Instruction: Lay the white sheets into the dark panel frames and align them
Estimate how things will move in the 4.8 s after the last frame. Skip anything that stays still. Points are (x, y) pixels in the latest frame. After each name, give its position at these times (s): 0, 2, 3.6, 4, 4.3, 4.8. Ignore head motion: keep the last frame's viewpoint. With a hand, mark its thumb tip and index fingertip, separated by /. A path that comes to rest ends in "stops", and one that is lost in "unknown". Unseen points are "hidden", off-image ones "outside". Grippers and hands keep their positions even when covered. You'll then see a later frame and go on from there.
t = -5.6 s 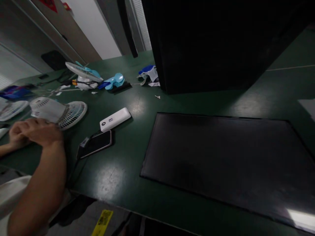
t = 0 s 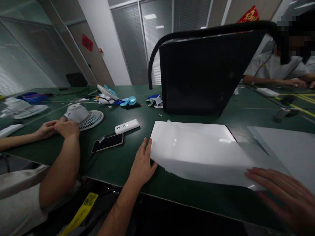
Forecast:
translucent white film sheet: (209, 155) (193, 143) hidden hidden hidden hidden
translucent white film sheet: (290, 151) (290, 151) (195, 148) (195, 143) stops
left hand: (156, 158)/(152, 141) (157, 160)/(155, 149) (156, 158)/(144, 140) (156, 159)/(153, 148) stops

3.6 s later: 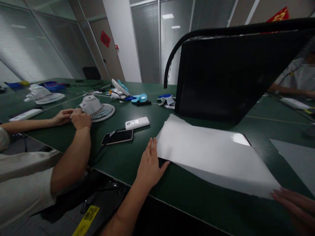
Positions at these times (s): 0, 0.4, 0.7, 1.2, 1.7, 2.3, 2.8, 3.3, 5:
translucent white film sheet: (214, 156) (213, 151) stops
left hand: (166, 160)/(156, 139) (166, 161)/(163, 149) (166, 160)/(165, 152) (166, 160)/(164, 150) (167, 161)/(166, 149) (165, 158)/(164, 150) (165, 158)/(163, 149) (165, 158)/(163, 150) (172, 138)/(167, 129)

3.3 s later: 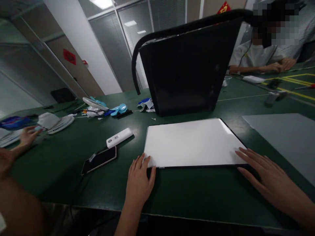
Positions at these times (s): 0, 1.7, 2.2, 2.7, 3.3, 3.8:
translucent white film sheet: (289, 138) (289, 138) (231, 142) (208, 144) (192, 145) (193, 144)
left hand: (152, 167)/(150, 158) (157, 143)/(151, 135) (158, 141)/(151, 135) (145, 132)/(149, 134) (152, 134)/(150, 134) (153, 137)/(151, 133)

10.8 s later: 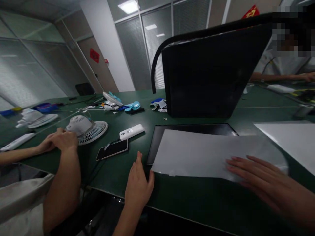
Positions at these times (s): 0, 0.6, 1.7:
translucent white film sheet: (214, 155) (202, 145) (210, 158)
left hand: (149, 168)/(141, 152) (153, 166)/(151, 155) (151, 168)/(149, 157)

